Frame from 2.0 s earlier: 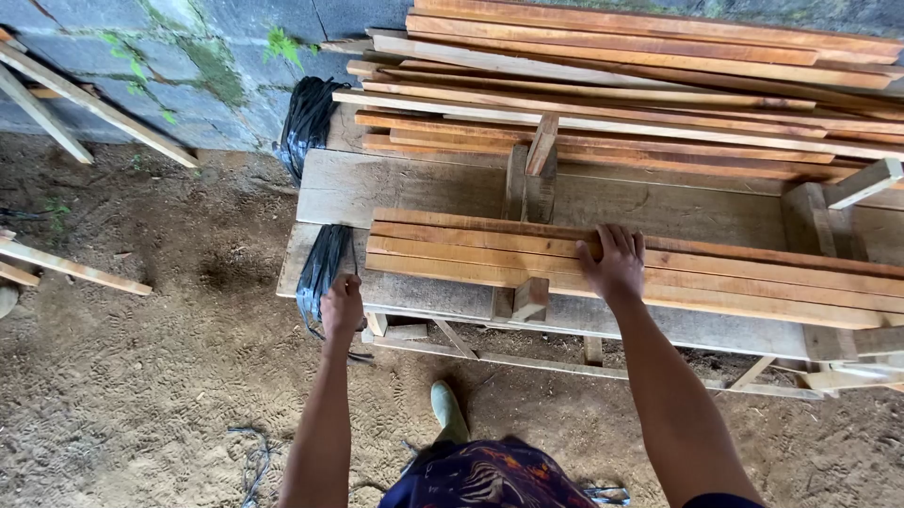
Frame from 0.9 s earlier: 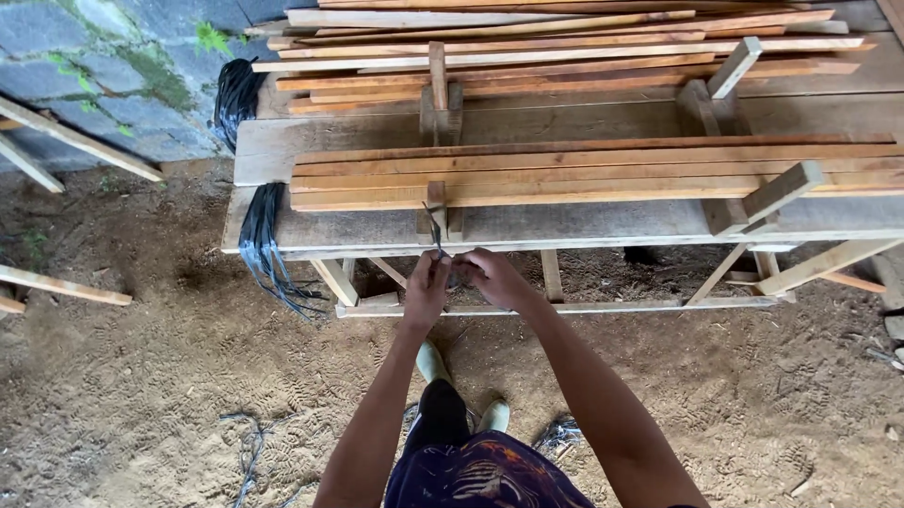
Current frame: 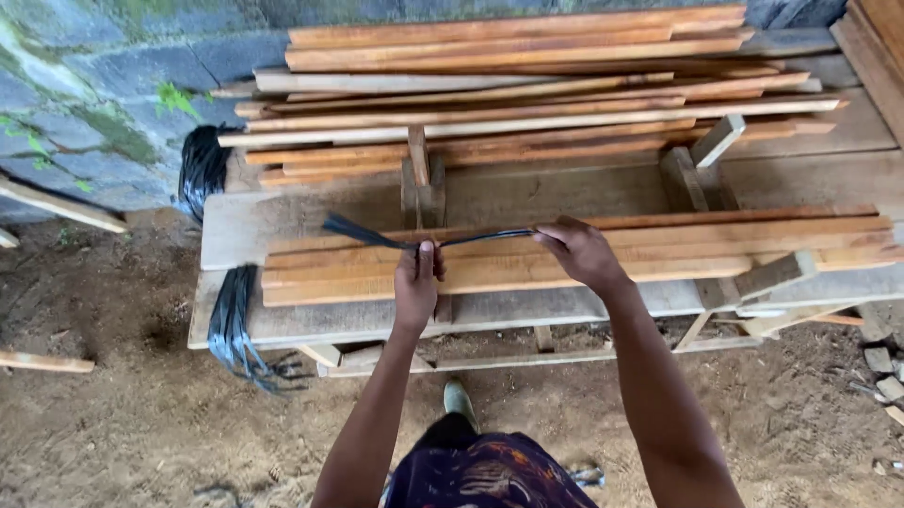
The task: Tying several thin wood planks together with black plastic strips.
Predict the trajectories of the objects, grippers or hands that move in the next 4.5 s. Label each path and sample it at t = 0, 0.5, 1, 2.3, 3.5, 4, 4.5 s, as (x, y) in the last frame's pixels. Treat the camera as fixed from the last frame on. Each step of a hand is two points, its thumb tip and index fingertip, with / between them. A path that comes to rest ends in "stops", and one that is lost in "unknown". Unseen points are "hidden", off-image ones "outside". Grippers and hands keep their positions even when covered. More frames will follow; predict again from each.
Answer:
black plastic strip: (487, 236) (549, 198) (539, 228) (482, 238) (547, 239) (511, 287) (485, 288)
left hand: (425, 244)/(438, 248) (467, 231)/(477, 237) (490, 246)/(477, 230) (496, 305)/(483, 304) (487, 322)/(495, 315) (479, 327)/(491, 326) (478, 306)/(488, 286)
right hand: (541, 237)/(530, 230) (488, 231)/(482, 211) (490, 219)/(487, 213) (494, 236)/(489, 241) (468, 248)/(468, 228) (484, 259)/(484, 245) (483, 250)/(472, 237)

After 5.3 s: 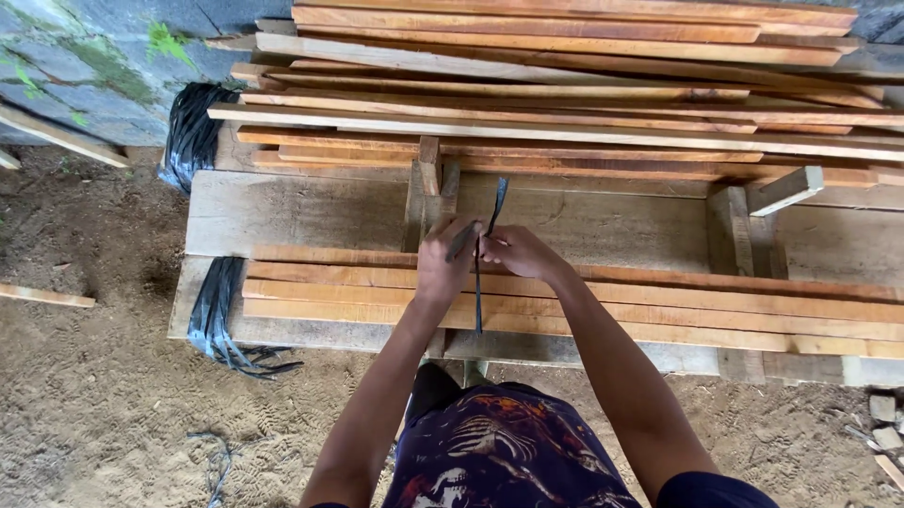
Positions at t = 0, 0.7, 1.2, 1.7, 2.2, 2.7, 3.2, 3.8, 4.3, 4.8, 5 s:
left hand: (478, 226)/(481, 219) (483, 244)/(479, 235) (488, 240)/(481, 237) (483, 238)/(480, 233) (487, 250)/(490, 263) (472, 236)/(478, 261) (474, 221)/(483, 234) (440, 263)/(429, 278) (458, 214)/(475, 242) (458, 245)/(466, 266) (468, 245)/(472, 273)
right hand: (486, 244)/(482, 256) (489, 217)/(480, 217) (487, 232)/(483, 227) (491, 240)/(488, 245) (489, 231)/(491, 246) (490, 248)/(492, 241) (492, 244)/(487, 235) (513, 228)/(514, 226) (497, 215)/(488, 219) (504, 201)/(502, 216) (494, 200)/(492, 221)

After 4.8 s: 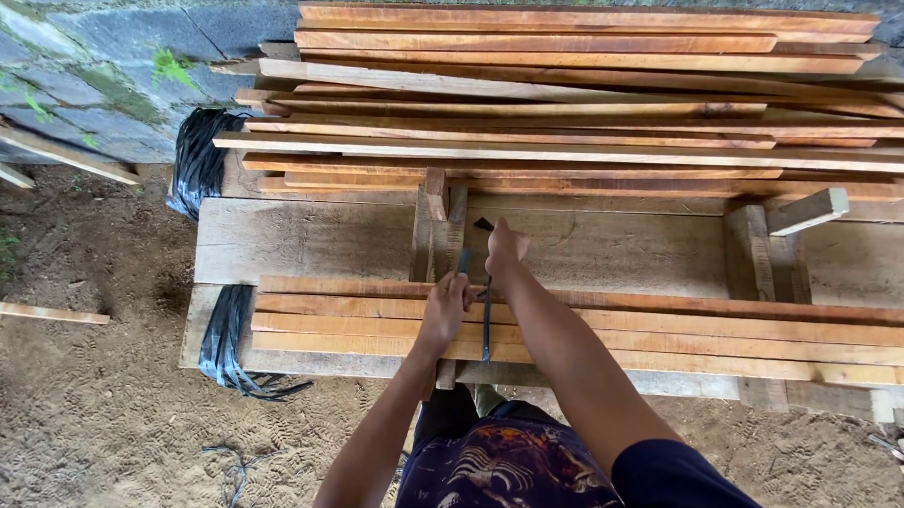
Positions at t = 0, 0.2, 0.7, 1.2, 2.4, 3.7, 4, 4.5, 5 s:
black plastic strip: (487, 303) (488, 305) (497, 305) (479, 284) (478, 288) (473, 289) (471, 299) (469, 318) (477, 319)
left hand: (461, 276)/(469, 298) (471, 278)/(476, 306) (478, 283)/(478, 304) (464, 287)/(458, 269) (463, 246)/(462, 277) (456, 257)/(459, 283) (457, 266)/(459, 291) (458, 287)/(463, 318) (466, 290)/(468, 317)
right hand: (506, 222)/(504, 235) (496, 220)/(494, 241) (504, 252)/(517, 240) (482, 229)/(480, 233) (470, 225)/(474, 241) (462, 233)/(463, 247) (464, 232)/(467, 246) (475, 232)/(474, 253) (467, 248)/(468, 263)

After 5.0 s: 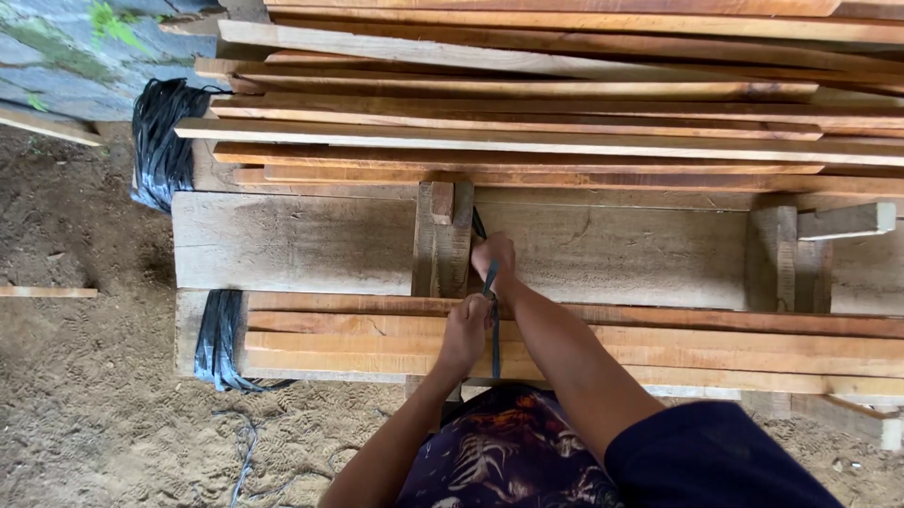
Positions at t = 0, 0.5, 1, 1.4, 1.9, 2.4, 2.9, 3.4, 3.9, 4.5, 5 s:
black plastic strip: (494, 317) (487, 324) (494, 317) (489, 323) (493, 339) (492, 341) (491, 340) (492, 341) (490, 351) (485, 339) (488, 341)
left hand: (484, 295)/(487, 322) (474, 291)/(478, 324) (482, 286)/(485, 321) (478, 290)/(471, 322) (478, 283)/(464, 297) (475, 318)/(470, 321) (498, 308)/(481, 335) (495, 317)/(495, 310) (500, 325)/(492, 316) (490, 315)/(483, 307) (487, 327)/(481, 315)
right hand: (480, 238)/(481, 255) (485, 234)/(485, 249) (484, 234)/(483, 254) (498, 234)/(495, 250) (503, 340)/(501, 340) (494, 344)/(493, 332) (497, 343)/(493, 334) (535, 326)/(517, 310) (473, 284)/(465, 265) (488, 330)/(483, 315) (492, 329)/(483, 309)

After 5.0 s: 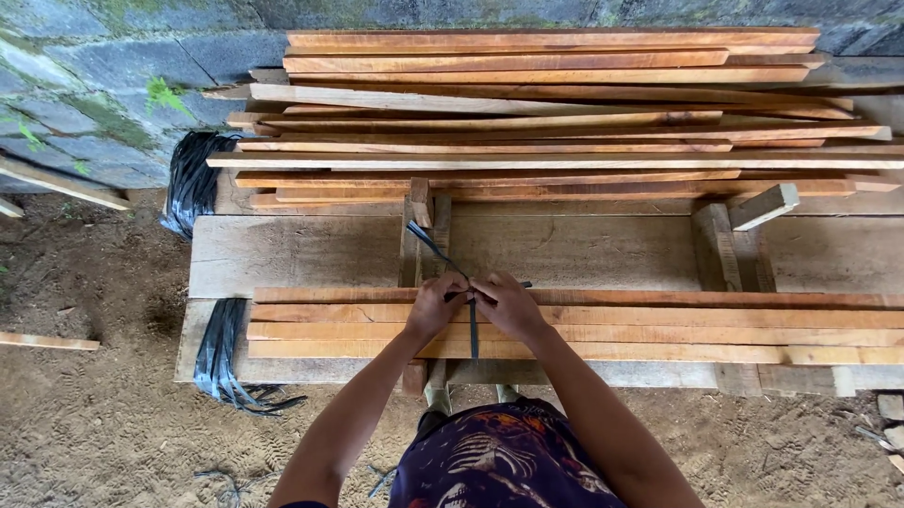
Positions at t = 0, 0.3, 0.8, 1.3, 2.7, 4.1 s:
black plastic strip: (473, 306) (474, 303) (475, 300) (482, 305) (474, 312) (501, 311)
left hand: (472, 295)/(467, 285) (472, 290)/(455, 284) (475, 286)/(455, 282) (477, 287)/(473, 284) (462, 301)/(457, 311) (394, 274)/(378, 298)
right hand: (476, 293)/(468, 276) (475, 290)/(472, 272) (476, 282)/(475, 282) (477, 279)/(489, 288) (469, 258)/(470, 250) (490, 275)/(508, 299)

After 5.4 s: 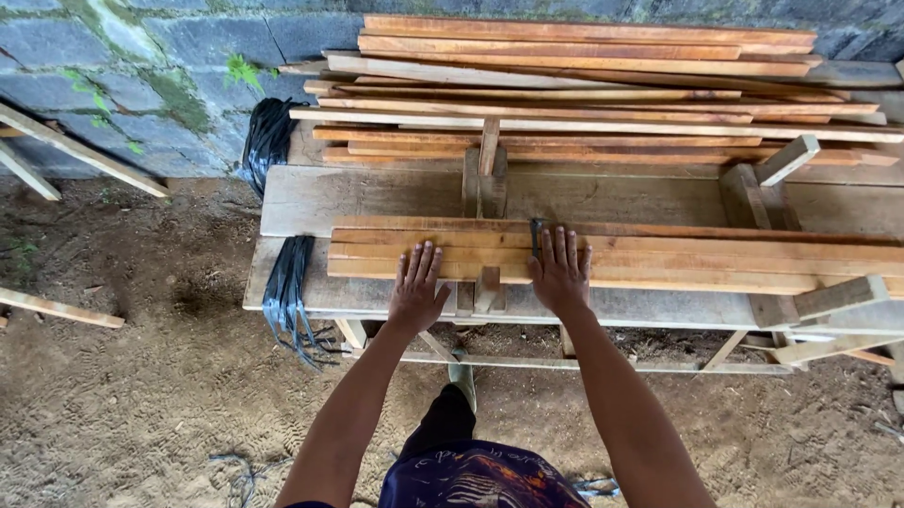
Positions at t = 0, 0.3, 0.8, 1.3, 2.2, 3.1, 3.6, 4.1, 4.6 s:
black plastic strip: hidden hidden hidden hidden (281, 252) (530, 284) (617, 266) (647, 204) (677, 226)
left hand: (450, 284)/(439, 248) (447, 295)/(439, 254) (443, 311)/(447, 263) (325, 287)/(327, 279) (285, 250)/(288, 252) (544, 275)/(544, 288) (639, 262)/(633, 266) (602, 179)/(612, 187) (641, 203)/(648, 217)
right hand: (531, 256)/(546, 230) (521, 270)/(544, 240) (477, 243)/(484, 247) (468, 261)/(476, 258) (472, 266)/(475, 262) (555, 311)/(570, 267) (627, 291)/(639, 263) (694, 225)/(689, 222) (683, 240)/(682, 203)

